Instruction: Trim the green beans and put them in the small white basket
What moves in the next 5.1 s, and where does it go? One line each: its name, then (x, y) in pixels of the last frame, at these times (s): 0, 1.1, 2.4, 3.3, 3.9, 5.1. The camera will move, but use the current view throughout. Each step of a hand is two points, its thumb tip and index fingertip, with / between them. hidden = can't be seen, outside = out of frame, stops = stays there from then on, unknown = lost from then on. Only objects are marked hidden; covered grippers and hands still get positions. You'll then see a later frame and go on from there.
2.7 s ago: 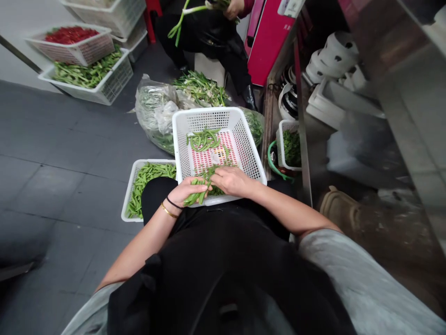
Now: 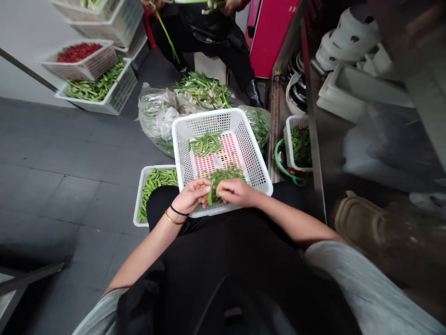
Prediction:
handful of green beans: hidden hidden hidden (200, 184) (181, 181) (183, 193)
left hand: (211, 188)/(210, 187) (187, 167)/(186, 171) (209, 198)/(215, 198) (182, 170)/(187, 172) (198, 176)/(198, 178) (208, 191)/(211, 184)
right hand: (223, 187)/(223, 193) (218, 147)/(221, 147) (234, 168)/(233, 172) (222, 162)/(226, 161) (224, 147)/(227, 151) (232, 167)/(235, 171)

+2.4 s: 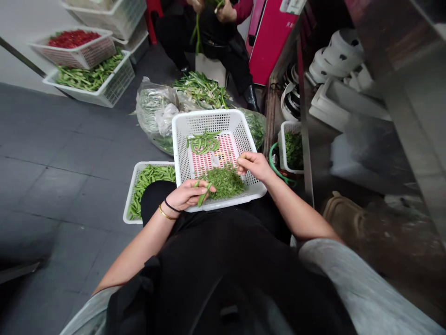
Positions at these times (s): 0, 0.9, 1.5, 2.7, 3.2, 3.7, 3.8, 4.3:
handful of green beans: hidden (199, 178) (180, 175) (182, 186) (200, 176) (200, 180) (201, 178) (200, 183)
left hand: (209, 191)/(214, 192) (182, 163)/(186, 166) (197, 170)/(197, 173) (207, 186)/(209, 179) (208, 184)/(210, 178) (212, 179)/(212, 180) (211, 175)/(212, 177) (210, 195)/(212, 191)
right hand: (233, 164)/(232, 168) (220, 159)/(223, 159) (221, 146)/(224, 150) (232, 162)/(233, 167) (216, 180)/(218, 178) (211, 173)/(215, 181) (212, 168)/(214, 177) (211, 189)/(221, 195)

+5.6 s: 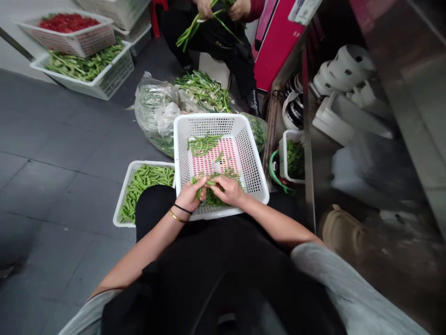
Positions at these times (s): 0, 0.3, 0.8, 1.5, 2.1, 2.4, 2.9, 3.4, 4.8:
handful of green beans: (197, 186) (204, 195) (203, 205) (181, 183) (193, 188) (198, 190) (202, 199) (200, 198) (186, 184)
green bean: (213, 182) (213, 200) hidden hidden hidden hidden hidden hidden hidden
green bean: hidden hidden hidden hidden (220, 159) (214, 188) (213, 205) (212, 202) hidden
left hand: (208, 177)/(208, 181) (216, 193)/(213, 196) (215, 204)/(217, 206) (182, 175)/(187, 178) (205, 181)/(205, 184) (211, 184)/(210, 182) (215, 197)/(215, 192) (212, 194)/(212, 190) (196, 184)/(193, 186)
right hand: (212, 185)/(212, 183) (215, 209)/(221, 210) (235, 189)/(232, 181) (222, 193)/(224, 200) (220, 161)/(220, 159) (218, 195)/(215, 190) (227, 203)/(226, 205) (215, 211)/(219, 213) (209, 149)/(205, 149)

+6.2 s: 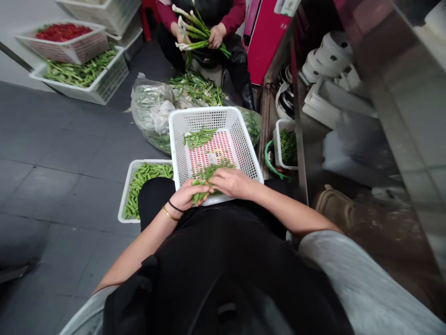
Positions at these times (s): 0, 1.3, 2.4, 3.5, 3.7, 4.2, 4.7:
handful of green beans: (199, 194) (182, 176) (198, 188) hidden hidden (176, 174) (179, 175)
left hand: (211, 189)/(211, 193) (191, 169)/(191, 173) (208, 182)/(211, 178) unknown
right hand: (215, 183)/(216, 181) (198, 146)/(197, 145) (215, 172)/(218, 175) (220, 174)/(222, 176) (214, 180)/(217, 181) (226, 167)/(223, 162) (193, 152)/(197, 153)

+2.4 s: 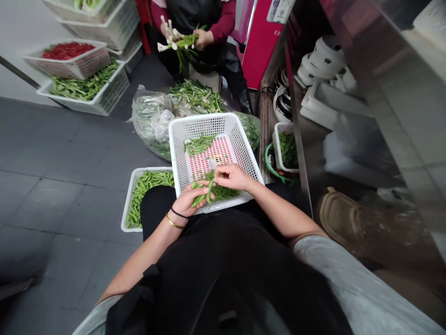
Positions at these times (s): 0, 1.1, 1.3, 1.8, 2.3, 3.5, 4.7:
handful of green beans: (199, 195) hidden hidden (177, 182) (180, 183) (205, 200) (190, 188)
right hand: (216, 179)/(219, 182) (221, 180)/(223, 181) (215, 187)/(218, 187) (227, 172)/(223, 167) (193, 158)/(197, 159) (213, 196)/(219, 198) (214, 149)/(214, 149)

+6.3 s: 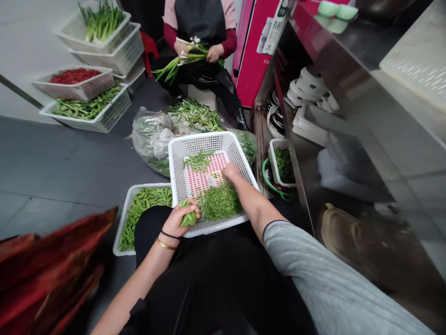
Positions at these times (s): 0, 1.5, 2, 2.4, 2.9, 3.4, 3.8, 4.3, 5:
handful of green beans: (188, 216) (200, 209) (197, 208) (201, 213) (207, 211) (200, 209) (207, 215) (127, 188) hidden
left hand: (197, 207)/(194, 205) (210, 209)/(210, 189) (207, 201)/(200, 183) (211, 209)/(206, 187) (216, 204)/(213, 191) (207, 199)/(202, 190) (206, 218)/(209, 209) (142, 184)/(140, 183) (134, 204)/(133, 203)
right hand: (224, 168)/(227, 168) (214, 200)/(217, 203) (229, 193)/(230, 196) (206, 198)/(209, 201) (209, 194)/(213, 193) (216, 202)/(218, 201) (211, 209)/(215, 207) (219, 189)/(219, 188) (205, 175)/(205, 173)

